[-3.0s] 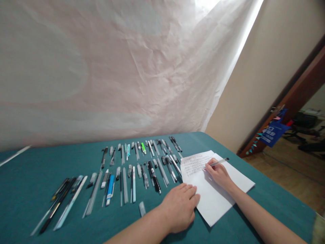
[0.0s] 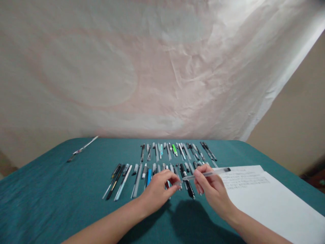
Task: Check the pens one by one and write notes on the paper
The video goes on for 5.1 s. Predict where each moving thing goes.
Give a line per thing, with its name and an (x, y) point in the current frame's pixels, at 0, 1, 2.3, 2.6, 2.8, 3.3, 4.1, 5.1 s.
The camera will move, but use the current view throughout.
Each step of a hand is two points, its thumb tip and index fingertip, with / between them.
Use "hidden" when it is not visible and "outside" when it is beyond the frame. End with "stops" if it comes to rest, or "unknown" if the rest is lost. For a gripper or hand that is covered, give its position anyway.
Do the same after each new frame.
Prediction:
clear pen with dark end: (207, 174) (201, 176) (183, 170) (198, 147) (212, 145) (211, 149) stops
translucent pen cap: (178, 184) (183, 186) (165, 168) (184, 140) (206, 139) (206, 144) hidden hidden
left hand: (180, 186)/(180, 185) (182, 190)/(183, 191) (167, 170)/(168, 170) (160, 160)/(161, 156) (156, 160)/(157, 159) (156, 161)/(157, 161) (143, 146)/(142, 143) (144, 146)/(142, 143)
right hand: (196, 173)/(198, 179) (189, 179)/(193, 185) (196, 174)/(194, 176) (207, 156)/(205, 159) (218, 150)/(218, 154) (216, 155)/(217, 158) (216, 152)/(217, 151) (218, 150)/(219, 149)

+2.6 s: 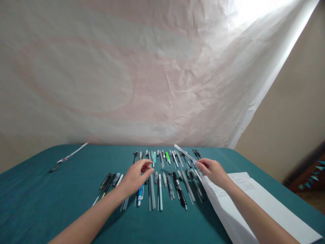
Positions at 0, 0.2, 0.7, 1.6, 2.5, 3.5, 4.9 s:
clear pen with dark end: (189, 157) (203, 154) (202, 157) stops
translucent pen cap: (178, 148) (198, 147) (199, 152) hidden hidden hidden hidden
pen with black grip: (136, 158) (136, 158) (136, 158) (136, 158) hidden (156, 198) (152, 200)
left hand: (153, 170)/(154, 165) (149, 169)/(150, 168) (149, 170)/(150, 170) (136, 154)/(135, 151) (137, 154)/(135, 151) (164, 185)/(166, 182) (160, 182)/(161, 180)
right hand: (199, 164)/(197, 168) (209, 158)/(210, 162) (207, 163)/(208, 166) (208, 160)/(209, 159) (210, 158)/(211, 157) (162, 192)/(161, 192) (167, 187)/(168, 187)

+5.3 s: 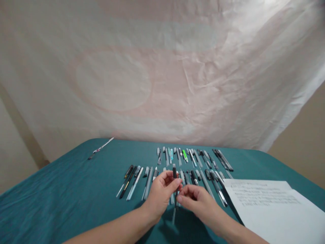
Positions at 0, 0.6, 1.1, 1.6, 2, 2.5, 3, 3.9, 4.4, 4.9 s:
pen with black grip: (175, 190) (178, 192) (185, 187) (185, 192) (186, 189) (185, 188) (186, 190) (188, 193) (189, 197) (189, 197)
thin ink refill: (177, 195) (177, 205) (213, 158) (207, 165) (197, 173) hidden hidden hidden hidden hidden
left hand: (182, 180)/(180, 177) (185, 185)/(181, 179) (189, 192)/(191, 190) (189, 196)/(194, 198) (191, 195)/(196, 193) (191, 194)/(193, 188) (191, 196)/(195, 193) (192, 200)/(196, 198) (192, 204)/(196, 196) (191, 203)/(196, 202)
right hand: (177, 198)/(182, 203) (178, 198)/(184, 204) (214, 158)/(215, 163) (208, 162)/(211, 169) (194, 178)/(194, 180) (198, 178)/(194, 176) (200, 173)/(195, 176) (200, 183)/(195, 181) (199, 192)/(196, 193) (197, 197)/(195, 188)

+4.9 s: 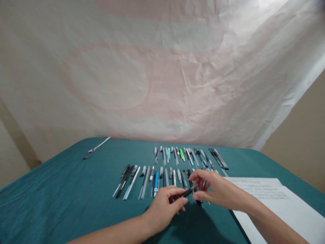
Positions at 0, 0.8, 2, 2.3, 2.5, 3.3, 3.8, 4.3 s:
pen with black grip: (185, 195) (183, 195) (183, 197) (184, 197) (184, 198) (264, 183) (295, 198) (301, 199)
left hand: (187, 201)/(192, 199) (186, 201)/(192, 197) (186, 203)/(191, 201) (186, 204)/(190, 204) (186, 205)/(189, 206) (195, 219)/(197, 214) (202, 237)/(210, 235) outside/(262, 240)
right hand: (193, 195)/(191, 186) (195, 190)/(193, 188) (193, 191)/(195, 194) (194, 192)/(197, 196) (192, 193)/(195, 195) (243, 184)/(241, 184) (267, 190)/(270, 194) (269, 191)/(272, 194)

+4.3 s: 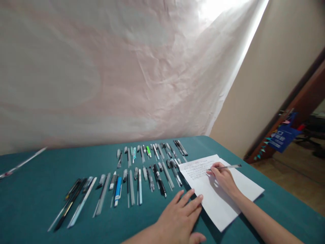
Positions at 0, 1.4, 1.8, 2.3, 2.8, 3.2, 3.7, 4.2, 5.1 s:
pen with black grip: (226, 167) (226, 167) (226, 167) (226, 168) (226, 167) (227, 167) (227, 167) (220, 171) (185, 148)
left hand: outside/(205, 209) (199, 232)/(200, 218) stops
right hand: (211, 168)/(213, 169) (214, 170)/(215, 173) (214, 170)/(215, 173) (214, 170)/(215, 174) (214, 169)/(215, 173) (215, 170)/(215, 173) (215, 169)/(217, 173) (208, 168)/(206, 165) (188, 146)/(182, 141)

